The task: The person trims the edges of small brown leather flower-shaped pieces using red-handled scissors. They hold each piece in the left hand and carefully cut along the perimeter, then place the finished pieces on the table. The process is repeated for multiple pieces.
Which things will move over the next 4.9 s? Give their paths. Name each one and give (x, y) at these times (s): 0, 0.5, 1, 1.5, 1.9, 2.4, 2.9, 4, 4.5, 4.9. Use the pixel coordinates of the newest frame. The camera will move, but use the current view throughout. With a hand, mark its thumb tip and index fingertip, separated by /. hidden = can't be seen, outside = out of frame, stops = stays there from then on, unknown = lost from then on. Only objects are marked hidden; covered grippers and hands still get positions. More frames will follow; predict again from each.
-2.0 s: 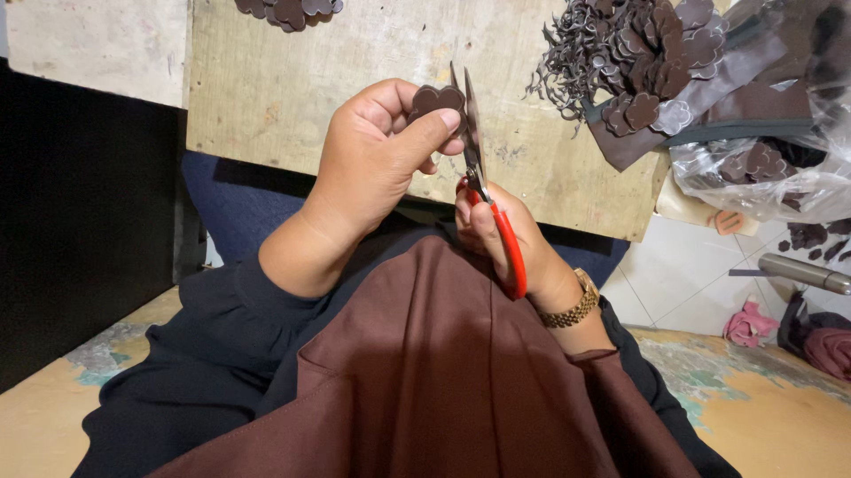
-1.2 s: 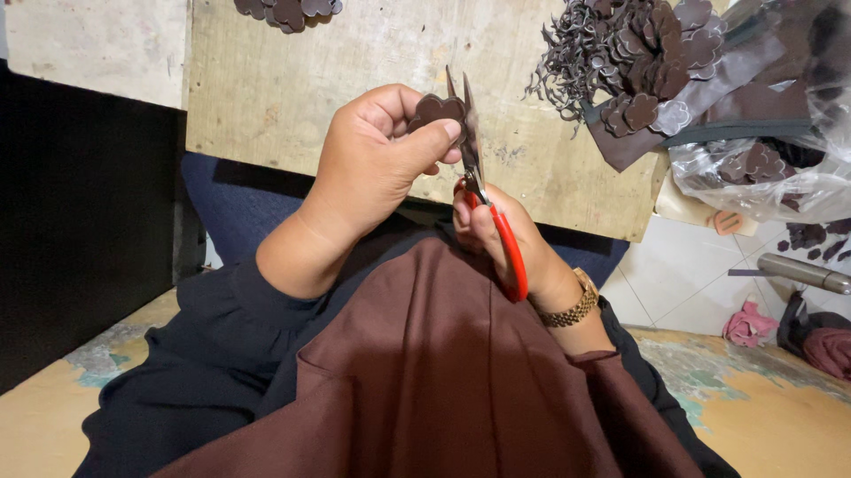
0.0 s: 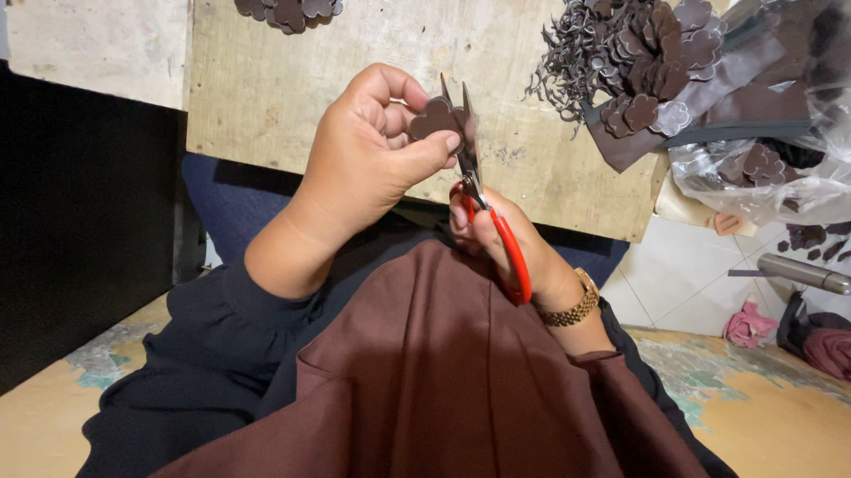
brown leather flower piece: (436, 123) (438, 123) (441, 129) (440, 128) (438, 131) (442, 136) (449, 142) (462, 138) (460, 139) (456, 142)
left hand: (450, 137)/(425, 104) (444, 133)/(423, 106) (447, 138)/(434, 111) (442, 134)/(432, 111) (441, 138)/(430, 116) (447, 142)/(433, 119) (453, 149)/(440, 131) (458, 140)/(451, 133) stops
right hand: (482, 213)/(456, 227) (483, 217)/(462, 228) (483, 217)/(459, 231) (483, 214)/(462, 232) (481, 218)/(457, 233) (487, 218)/(460, 231) (488, 226)/(437, 192) (488, 224)/(444, 199) (491, 225)/(448, 208) (488, 214)/(444, 210)

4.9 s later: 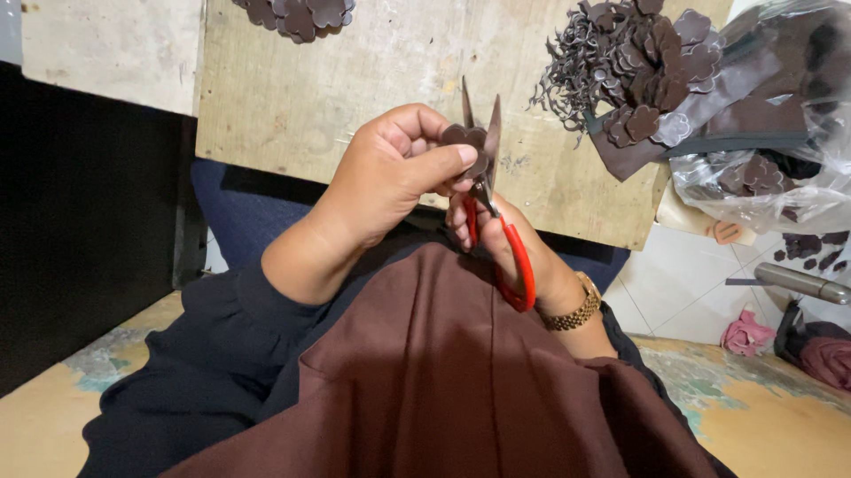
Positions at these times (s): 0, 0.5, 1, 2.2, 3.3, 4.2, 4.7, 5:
brown leather flower piece: (464, 150) (471, 156) (470, 152) (449, 144) (452, 125) (461, 124) (453, 122) (450, 119)
left hand: (465, 148)/(463, 146) (467, 154)/(463, 156) (470, 149)/(461, 154) (448, 136)/(442, 144) (463, 131)/(461, 136) (470, 132)/(472, 139) (459, 130)/(466, 137) (452, 125)/(459, 137)
right hand: (495, 221)/(450, 216) (503, 220)/(466, 234) (496, 211)/(468, 224) (486, 217)/(468, 236) (493, 213)/(469, 230) (495, 204)/(473, 223) (493, 210)/(472, 227) (486, 211)/(467, 229)

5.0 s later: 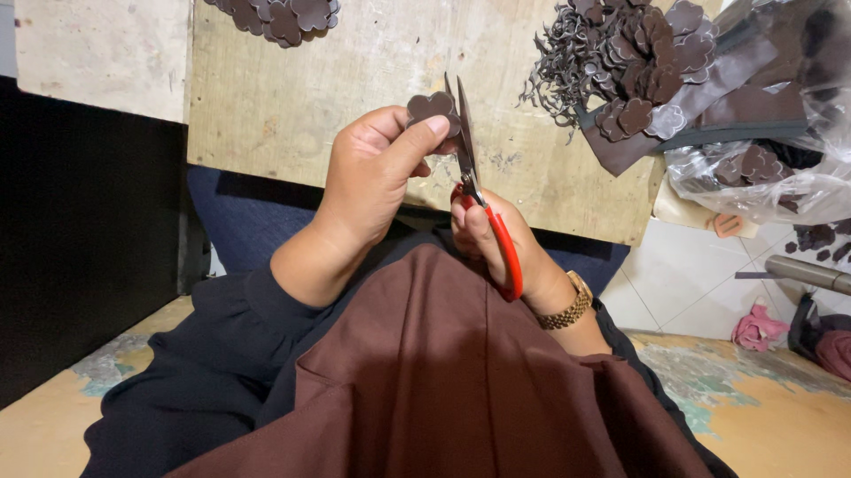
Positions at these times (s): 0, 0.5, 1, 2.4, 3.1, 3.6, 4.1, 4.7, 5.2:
brown leather flower piece: (433, 118) (431, 122) (436, 133) (436, 134) (435, 132) (435, 139) (441, 141) (449, 138) (450, 138)
left hand: (435, 124)/(443, 136) (437, 128)/(442, 132) (442, 137)/(447, 146) (441, 140)/(446, 152) (438, 138)/(443, 150) (439, 147)/(440, 155) (444, 146)/(446, 142) (451, 145)/(449, 144) (453, 144)/(452, 142)
right hand: (473, 210)/(457, 228) (472, 213)/(455, 230) (478, 215)/(458, 228) (481, 218)/(459, 233) (477, 221)/(461, 236) (476, 221)/(455, 235) (479, 224)/(440, 217) (492, 224)/(443, 210) (485, 228)/(434, 192)

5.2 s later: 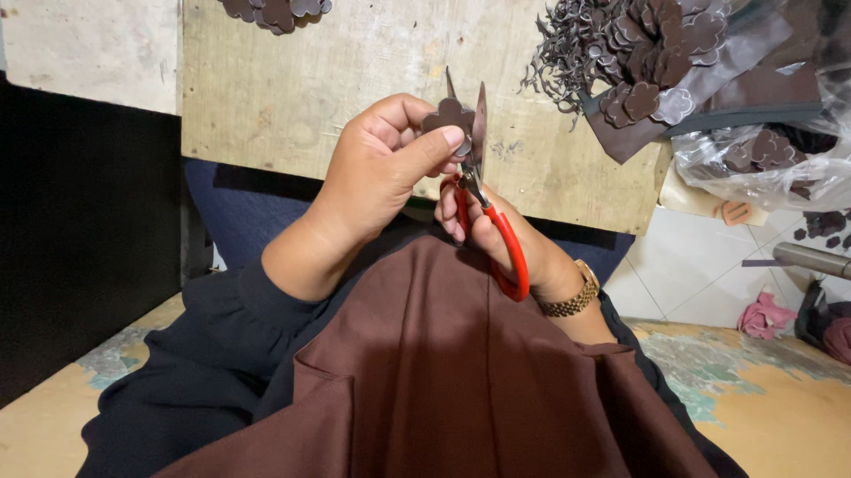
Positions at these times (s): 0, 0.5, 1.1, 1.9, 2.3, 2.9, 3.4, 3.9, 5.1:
red-handled scissors: (476, 190) (481, 190) (479, 188) (479, 182) (477, 183) (475, 185) (472, 185) (472, 183) (560, 147)
brown leather flower piece: (448, 126) (456, 140) (453, 142) (455, 137) (450, 138) (440, 135) (431, 128) (423, 113) hidden
left hand: (451, 133)/(450, 131) (459, 140)/(453, 131) (450, 141)/(447, 132) (452, 132)/(448, 133) (448, 132)/(442, 133) (439, 127)/(436, 128) (431, 119)/(428, 120) (421, 109)/(426, 102) (382, 127)/(281, 47)
right hand: (485, 220)/(433, 183) (489, 213)/(443, 212) (485, 205)/(460, 221) (481, 200)/(461, 217) (480, 203)/(462, 219) (474, 206)/(460, 221) (469, 205)/(460, 223) (470, 200)/(461, 222) (523, 169)/(537, 174)

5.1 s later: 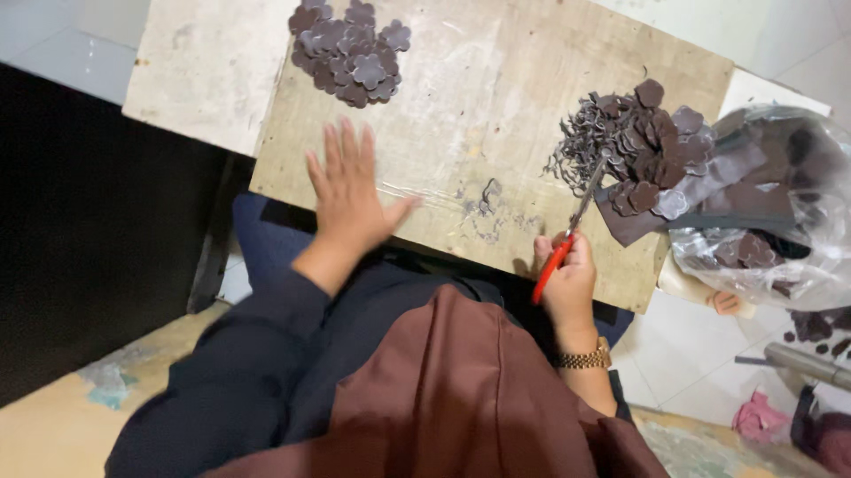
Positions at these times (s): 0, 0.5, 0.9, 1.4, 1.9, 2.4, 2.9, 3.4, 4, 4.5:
red-handled scissors: (573, 226) (556, 204) (571, 172) (570, 153) (571, 151) (570, 150) (586, 176) (659, 201) (673, 217) (699, 220)
brown leather flower piece: (642, 197) (642, 197) (642, 197) (642, 197) (642, 197) (642, 197) (642, 197) hidden hidden (648, 217)
left hand: (421, 189)/(351, 116) (509, 243)/(496, 149) (537, 207)/(538, 135) (547, 182)/(553, 121) (551, 174)/(559, 116) (554, 173)/(561, 112) (556, 194)/(563, 115) (567, 187)/(569, 112) (570, 180)/(572, 109) (568, 169)/(570, 144)
right hand: (539, 240)/(551, 246) (536, 213)/(557, 215) (548, 174)/(573, 173) (552, 160)/(579, 157) (551, 157)/(575, 157) (548, 160)/(574, 158) (567, 178)/(588, 176) (634, 186)/(661, 197) (673, 185)/(688, 192) (657, 193)/(666, 204)

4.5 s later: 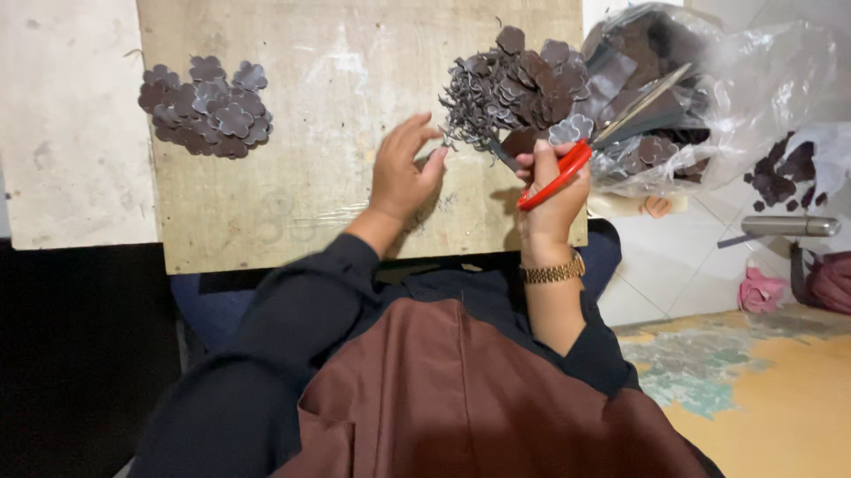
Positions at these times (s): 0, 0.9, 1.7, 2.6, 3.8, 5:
red-handled scissors: (589, 143) (525, 144) (509, 176) (508, 148) (448, 211) (422, 216)
brown leather flower piece: (548, 157) (420, 145) (390, 181) (437, 181) (374, 142) (387, 164)
left hand: (454, 141)/(445, 118) (397, 160)/(420, 133) (334, 113)/(442, 132) (416, 182)/(424, 176) (363, 156)/(352, 143) (390, 168)/(379, 174)
right hand: (545, 133)/(557, 139) (460, 184)/(491, 166) (451, 204)/(479, 193) (462, 193)/(479, 182) (426, 252)/(424, 212) (425, 246)/(393, 218)

